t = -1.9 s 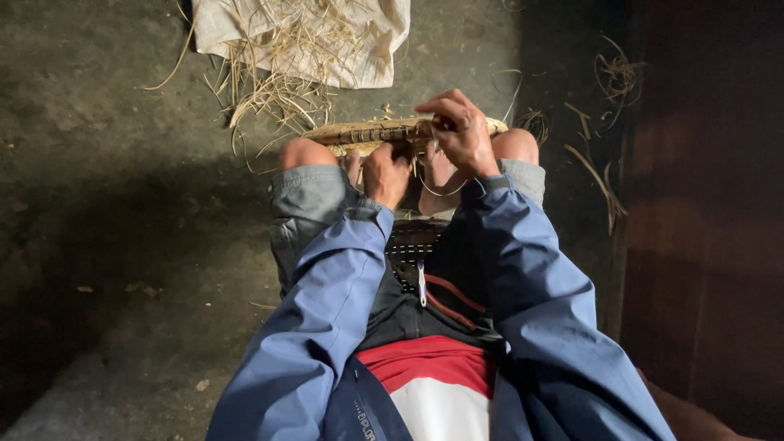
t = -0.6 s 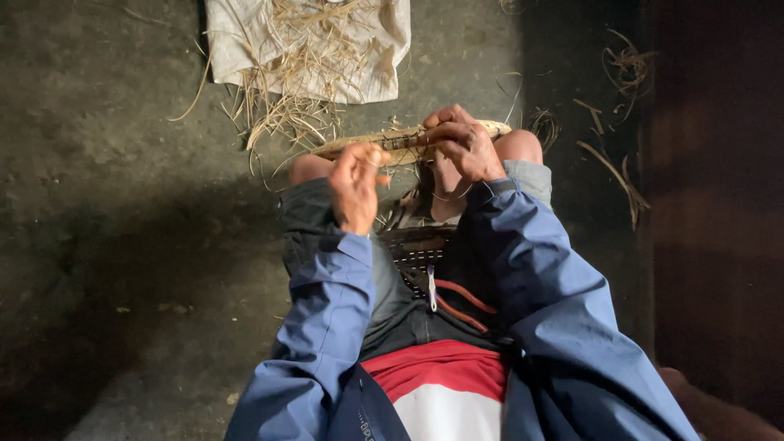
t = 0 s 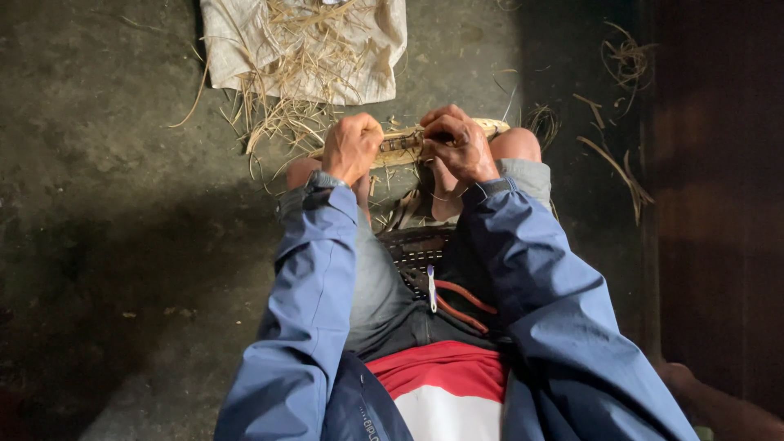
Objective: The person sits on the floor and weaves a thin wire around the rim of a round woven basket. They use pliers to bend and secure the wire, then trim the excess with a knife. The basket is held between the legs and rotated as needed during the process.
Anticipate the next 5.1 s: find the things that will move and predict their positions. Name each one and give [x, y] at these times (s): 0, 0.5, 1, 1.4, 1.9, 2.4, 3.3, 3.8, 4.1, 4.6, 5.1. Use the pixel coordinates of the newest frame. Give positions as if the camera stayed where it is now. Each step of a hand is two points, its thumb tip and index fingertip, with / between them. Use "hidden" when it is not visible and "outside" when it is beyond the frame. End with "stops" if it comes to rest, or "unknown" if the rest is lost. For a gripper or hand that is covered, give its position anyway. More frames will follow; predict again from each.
thin binding wire: [404, 135] [414, 132] [427, 190] [425, 194] [425, 190] [424, 191] [415, 161] [413, 158] [417, 156] [420, 150] [423, 151]
left hand: [376, 136]/[380, 140] [407, 133]/[411, 130] [402, 156]/[386, 134] [407, 141]/[380, 136] [405, 140]/[382, 133] [401, 143]/[380, 130] [396, 140]/[381, 129] [402, 142]/[385, 132] [400, 141]/[385, 132] [397, 144]/[400, 141] [398, 147]/[405, 140]
right hand: [421, 144]/[426, 136] [423, 140]/[429, 137] [431, 118]/[441, 126] [424, 105]/[416, 95] [408, 126]/[404, 132] [405, 125]/[393, 123] [425, 162]/[422, 151] [413, 167]/[415, 178] [409, 179]/[412, 169] [417, 171]/[418, 171] [417, 166]/[416, 168]

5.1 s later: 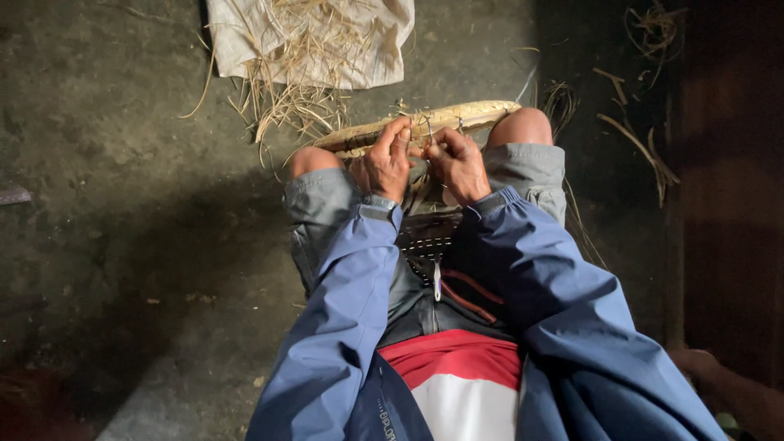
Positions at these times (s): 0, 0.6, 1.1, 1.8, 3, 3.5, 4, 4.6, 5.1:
thin binding wire: [431, 134] [420, 137] [413, 138] [417, 136] [423, 140] [420, 143] [419, 139] stops
left hand: [404, 130]/[412, 122] [403, 122]/[407, 113] [404, 124]/[406, 115] [406, 123]/[411, 117] [415, 133]/[408, 121] [415, 132]/[406, 116] [410, 134]/[405, 118] [412, 133]/[401, 119] [406, 135]/[397, 118]
right hand: [425, 150]/[424, 151] [422, 141]/[421, 142] [420, 148]/[418, 147] [414, 134]/[422, 139] [415, 158]/[417, 159] stops

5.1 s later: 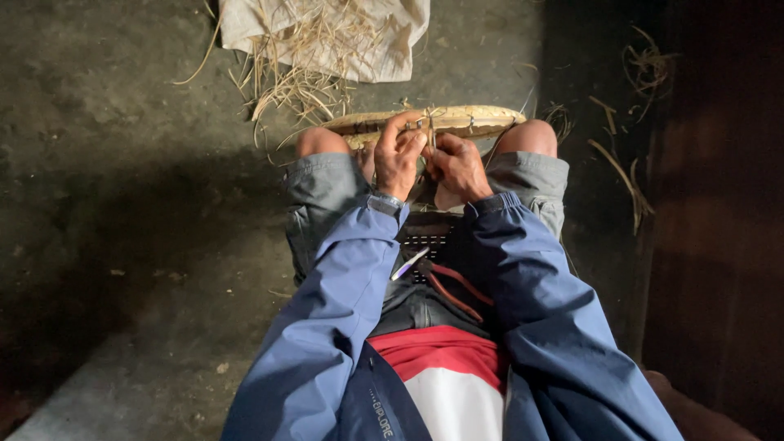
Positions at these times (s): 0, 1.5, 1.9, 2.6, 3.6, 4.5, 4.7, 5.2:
thin binding wire: [431, 137] [427, 150] [421, 151] stops
red-handled pliers: [450, 284] [450, 284] [450, 284] [453, 291] [453, 175] [452, 181] [451, 177] [450, 172]
left hand: [425, 134]/[417, 116] [429, 136]/[435, 143] [431, 138]/[436, 156] stops
right hand: [428, 155]/[426, 158] [435, 197]/[447, 184] [495, 146]/[498, 148] [444, 285]/[449, 288] [442, 213]/[445, 203] [442, 220]/[444, 204] [441, 220]/[443, 203] [440, 216]/[449, 184]

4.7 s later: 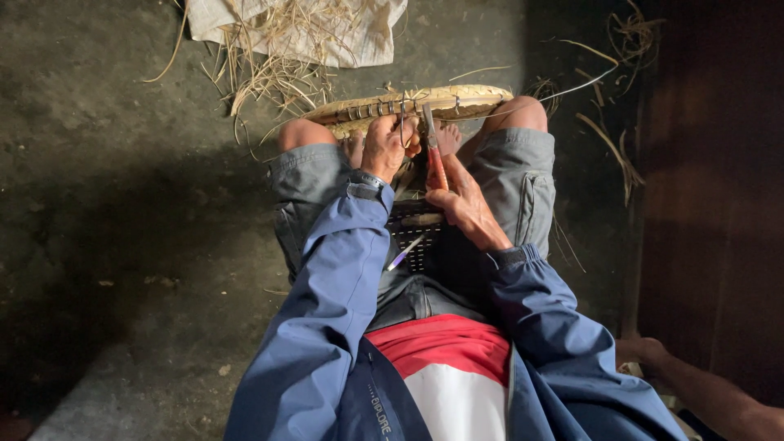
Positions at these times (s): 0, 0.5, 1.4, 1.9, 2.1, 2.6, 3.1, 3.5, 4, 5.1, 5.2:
thin binding wire: [403, 127] [401, 128] [400, 127] [398, 125] [401, 128] [399, 128] [404, 129] [410, 127] [408, 131] [409, 78] [409, 82]
red-handled pliers: [435, 153] [433, 148] [431, 148] [454, 194] [462, 253] [443, 279] stops
left hand: [416, 118]/[420, 137] [417, 119]/[421, 131] [415, 121]/[417, 130] [415, 116]/[419, 122] [418, 118]/[423, 125] [417, 120]/[422, 125] [417, 121]/[417, 128] [393, 114]/[389, 111] [400, 108]/[396, 102] [410, 107]/[393, 107] [410, 109]/[396, 99]
right hand: [427, 198]/[428, 181] [426, 195]/[434, 161] [423, 191]/[421, 164] [450, 236]/[438, 200] [461, 283]/[460, 241] [432, 275]/[446, 264] [404, 156]/[407, 155] [412, 151]/[417, 160] [415, 158]/[414, 159] [407, 62]/[411, 63] [409, 58]/[419, 67]

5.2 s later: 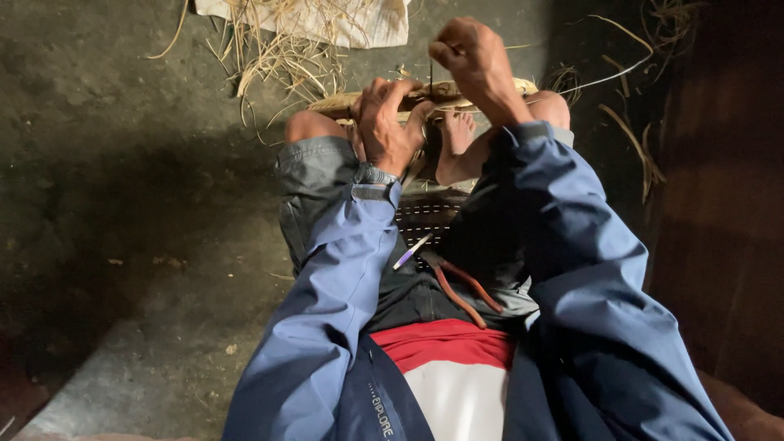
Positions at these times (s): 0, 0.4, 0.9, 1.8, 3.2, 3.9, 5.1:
thin binding wire: [431, 71] [435, 69] [438, 65] [434, 80] [459, 87] [461, 92] [486, 49]
left hand: [431, 101]/[416, 88] [436, 100]/[424, 98] [436, 99]/[428, 103] [432, 102]/[419, 107] [435, 106]/[418, 107] [438, 103]/[434, 95] [431, 105]/[433, 104]
right hand: [432, 44]/[443, 55] [446, 94]/[457, 95] [453, 83]/[450, 86] [440, 90]/[444, 95] [478, 61]/[475, 78] [483, 54]/[478, 68] outside

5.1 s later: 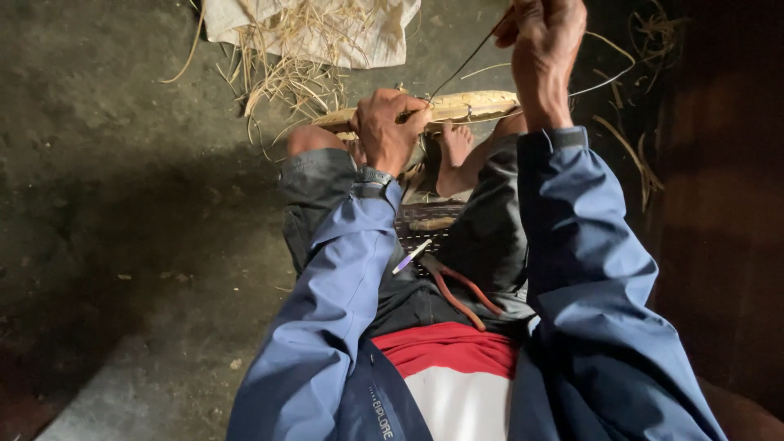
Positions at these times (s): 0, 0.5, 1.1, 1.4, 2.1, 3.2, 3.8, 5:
round woven basket: [419, 111] [422, 113] [425, 110] [427, 112] [435, 104] [445, 106] stops
thin binding wire: [469, 58] [462, 81] [439, 96] [436, 100] [504, 59] [466, 92] [479, 60] hidden
left hand: [423, 112]/[425, 112] [415, 107]/[412, 106] [416, 107]/[412, 108] [411, 101]/[410, 107] [437, 115]/[430, 104] [450, 111]/[439, 108] [417, 105]/[427, 74] [410, 110]/[400, 85]
right hand: outside/[508, 12] [487, 50]/[487, 53] [453, 80]/[453, 84] [453, 83]/[458, 91] [537, 51]/[540, 54] [475, 105]/[492, 107] [462, 153]/[450, 148] [443, 263]/[438, 252]

